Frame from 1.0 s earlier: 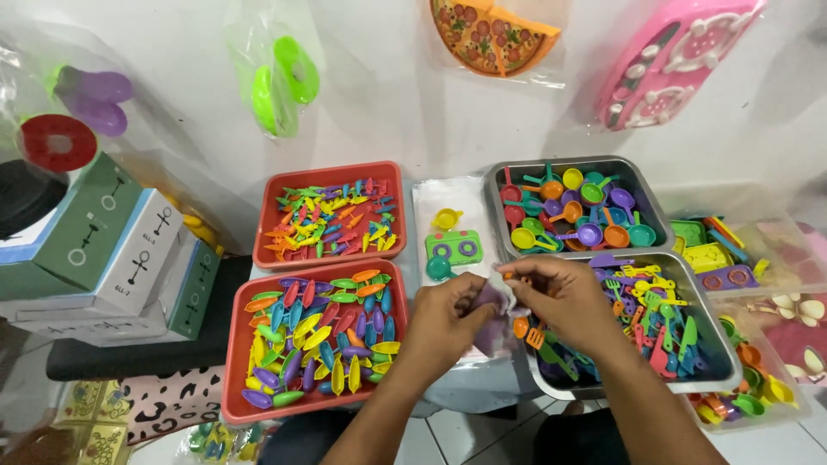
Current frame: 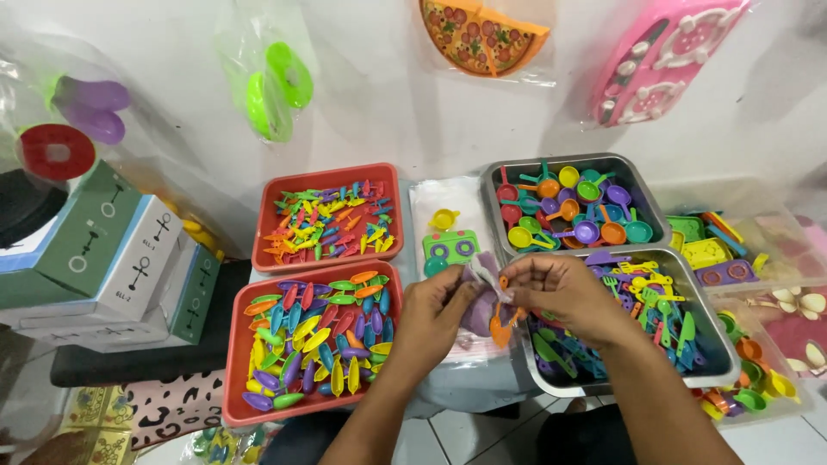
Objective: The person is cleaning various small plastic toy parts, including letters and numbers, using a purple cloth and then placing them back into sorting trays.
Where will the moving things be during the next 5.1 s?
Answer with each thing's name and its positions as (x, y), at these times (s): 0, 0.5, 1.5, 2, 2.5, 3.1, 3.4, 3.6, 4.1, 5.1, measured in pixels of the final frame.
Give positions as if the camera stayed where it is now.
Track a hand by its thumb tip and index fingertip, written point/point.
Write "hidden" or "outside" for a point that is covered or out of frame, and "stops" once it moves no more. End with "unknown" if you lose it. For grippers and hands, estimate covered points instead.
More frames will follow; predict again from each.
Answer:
purple cloth: (478, 298) (467, 275) (484, 304) (478, 297) (475, 282) (478, 286) (456, 280) (454, 275) (463, 289) (404, 261)
orange toy cutlery set: (503, 320) (516, 253) (490, 263) (494, 260) (519, 236) (501, 235) (477, 237) (481, 237) (470, 237) (474, 312)
left hand: (474, 284)/(480, 296) (442, 273)/(452, 271) (486, 293)/(478, 302) (483, 288)/(481, 279) (456, 265)/(467, 268) (466, 271)/(471, 264) (435, 259)/(449, 270) (441, 257)/(453, 272) (478, 275)/(473, 279) (331, 240)/(387, 226)
right hand: (508, 295)/(504, 279) (539, 249)/(546, 233) (508, 289)/(511, 273) (505, 284)/(506, 269) (546, 239)/(549, 233) (510, 255)/(519, 248) (480, 288)/(506, 234) (483, 287)/(507, 236) (492, 279)/(494, 246) (488, 297)/(492, 300)

